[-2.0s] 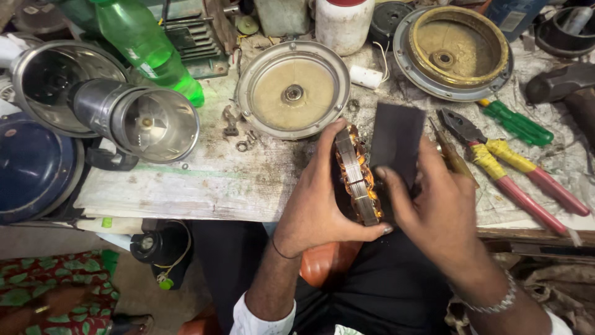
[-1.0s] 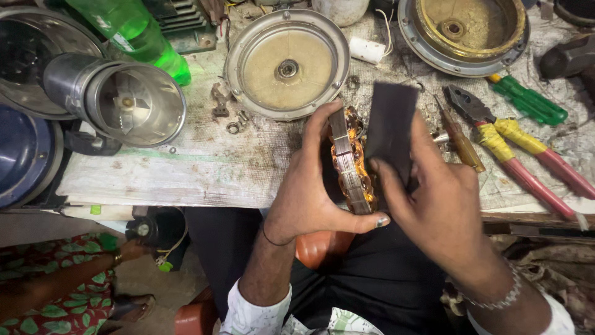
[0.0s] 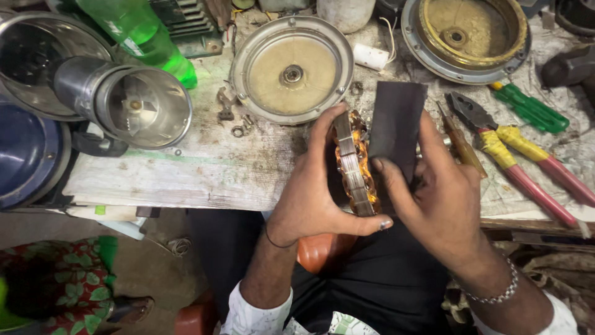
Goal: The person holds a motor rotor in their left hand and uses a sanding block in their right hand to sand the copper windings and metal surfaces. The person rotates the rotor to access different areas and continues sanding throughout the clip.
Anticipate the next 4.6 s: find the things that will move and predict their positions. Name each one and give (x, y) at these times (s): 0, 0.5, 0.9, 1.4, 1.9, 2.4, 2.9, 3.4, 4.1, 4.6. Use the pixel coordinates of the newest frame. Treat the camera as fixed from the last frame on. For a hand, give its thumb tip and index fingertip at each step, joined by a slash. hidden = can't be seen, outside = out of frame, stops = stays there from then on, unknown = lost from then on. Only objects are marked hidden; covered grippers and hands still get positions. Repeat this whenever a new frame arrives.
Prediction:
black folded sandpaper: (396, 128) (396, 137) (396, 135) (387, 144) (411, 121) (401, 133) (387, 139) (395, 129) (388, 134) (395, 129)
left hand: (384, 221)/(339, 104) (392, 230)/(339, 99) (383, 225)/(346, 103) (386, 223)/(339, 106) (389, 224)/(342, 106) (389, 224)/(340, 99) (382, 216)/(341, 103) (386, 223)/(339, 102) (387, 221)/(337, 97) (386, 218)/(341, 97)
right hand: (385, 164)/(424, 103) (388, 175)/(418, 112) (389, 170)/(426, 112) (380, 180)/(407, 117) (396, 157)/(444, 97) (388, 169)/(421, 114) (381, 169)/(413, 109) (384, 162)/(425, 109) (385, 167)/(416, 109) (387, 165)/(415, 110)

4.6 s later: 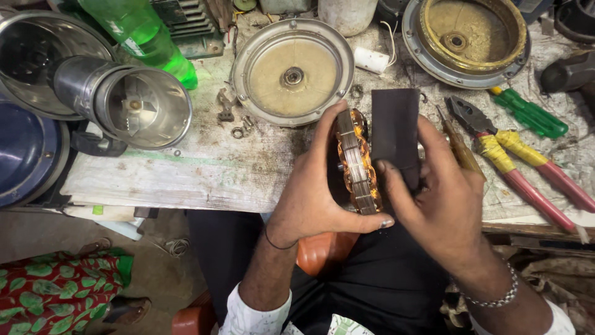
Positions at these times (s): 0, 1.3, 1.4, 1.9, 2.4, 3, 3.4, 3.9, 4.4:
copper-wound motor rotor with shaft: (357, 162) (360, 165) (358, 165) (357, 165) (358, 168) (365, 167) (360, 167) (367, 169) (369, 170)
black folded sandpaper: (395, 133) (395, 141) (400, 141) (389, 147) (391, 145) (395, 145) (455, 128) (404, 140) (422, 138)
left hand: (386, 222)/(342, 100) (383, 220)/(344, 104) (384, 222)/(344, 104) (383, 226)/(345, 105) (384, 227)/(348, 106) (385, 227)/(349, 106) (388, 226)/(344, 106) (391, 233)/(349, 109) (391, 232)/(353, 112)
right hand: (387, 168)/(415, 114) (389, 174)/(412, 120) (390, 172)/(415, 118) (383, 181)/(399, 127) (384, 181)/(399, 126) (385, 179)/(395, 122) (428, 157)/(456, 104) (394, 170)/(444, 92) (396, 179)/(396, 149)

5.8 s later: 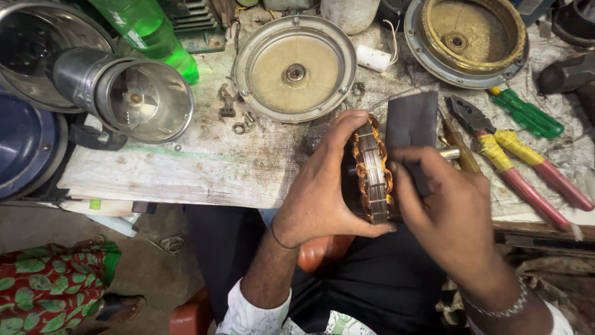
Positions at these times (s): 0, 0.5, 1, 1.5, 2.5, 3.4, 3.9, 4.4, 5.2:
black folded sandpaper: (412, 137) (414, 139) (413, 136) (410, 142) (410, 134) (404, 139) (402, 139) (402, 139) (399, 134)
left hand: (390, 228)/(359, 112) (390, 228)/(361, 113) (389, 226)/(359, 113) (388, 226)/(362, 114) (387, 228)/(354, 109) (383, 225)/(351, 105) (383, 223)/(352, 105) (383, 226)/(349, 102) (382, 215)/(346, 108)
right hand: (396, 168)/(398, 155) (396, 175)/(398, 156) (399, 168)/(413, 119) (399, 175)/(393, 141) (396, 165)/(397, 134) (391, 173)/(391, 135) (392, 175)/(391, 137) (394, 177)/(391, 142) (391, 168)/(389, 130)

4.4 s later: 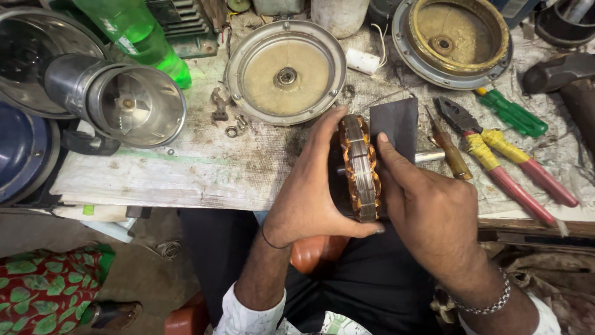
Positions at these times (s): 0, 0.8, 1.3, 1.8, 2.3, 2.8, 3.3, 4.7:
black folded sandpaper: (393, 140) (390, 135) (386, 147) (383, 141) (385, 147) (384, 142) (380, 143) (387, 151)
left hand: (377, 226)/(340, 104) (375, 215)/(338, 110) (370, 213)/(331, 107) (373, 219)/(336, 107) stops
right hand: (386, 177)/(383, 143) (384, 169)/(380, 131) (383, 183)/(376, 146) (381, 178)/(373, 139) (379, 180)/(371, 141) (380, 177)/(374, 142) (380, 184)/(371, 146) (384, 185)/(376, 152)

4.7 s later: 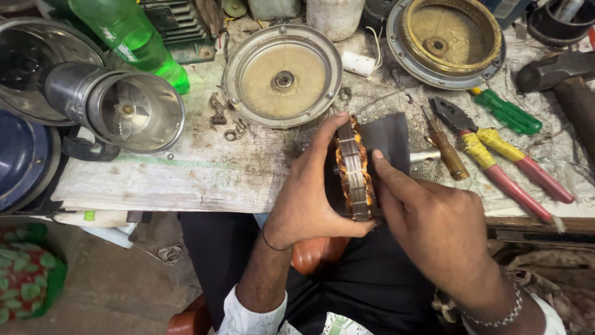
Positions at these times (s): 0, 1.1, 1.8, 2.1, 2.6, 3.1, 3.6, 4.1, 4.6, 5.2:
copper-wound motor rotor with shaft: (354, 169) (349, 166) (348, 170) (346, 168) (349, 168) (350, 165) (343, 170) stops
black folded sandpaper: (385, 152) (383, 143) (380, 154) (378, 152) (380, 143) (382, 142) (375, 151) (377, 147) stops
left hand: (371, 222)/(343, 113) (373, 217)/(337, 108) (365, 225)/(338, 114) (366, 220)/(332, 110) (369, 222)/(337, 110) (374, 221)/(333, 106) (366, 224)/(331, 111) (370, 222)/(331, 109) (372, 216)/(327, 107) (370, 216)/(321, 107)

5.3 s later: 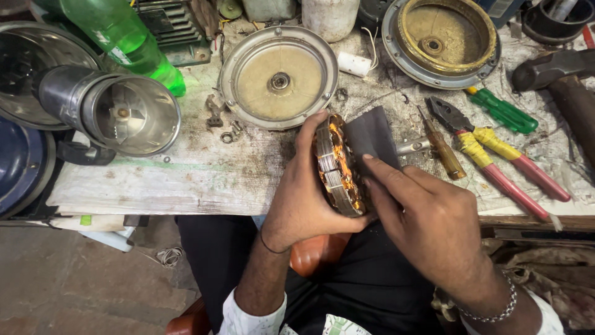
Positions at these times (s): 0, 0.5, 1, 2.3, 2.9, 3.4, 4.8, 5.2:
copper-wound motor rotor with shaft: (339, 167) (340, 166) (340, 165) (343, 166) (344, 163) (343, 167) (358, 172) (353, 170)
black folded sandpaper: (371, 146) (366, 134) (363, 139) (367, 141) (372, 131) (379, 131) (385, 142) (377, 136)
left hand: (368, 216)/(319, 108) (370, 215)/(318, 109) (368, 216)/(317, 110) (372, 215)/(327, 108) (376, 217)/(315, 104) (371, 219)/(325, 110) (376, 211)/(345, 122) (376, 223)/(337, 116)
right hand: (372, 186)/(369, 155) (361, 168)/(361, 134) (367, 181)/(362, 144) (368, 184)/(357, 153) (373, 173)/(366, 144) (373, 172)/(371, 145) (381, 189)/(379, 165) (380, 183)/(375, 159)

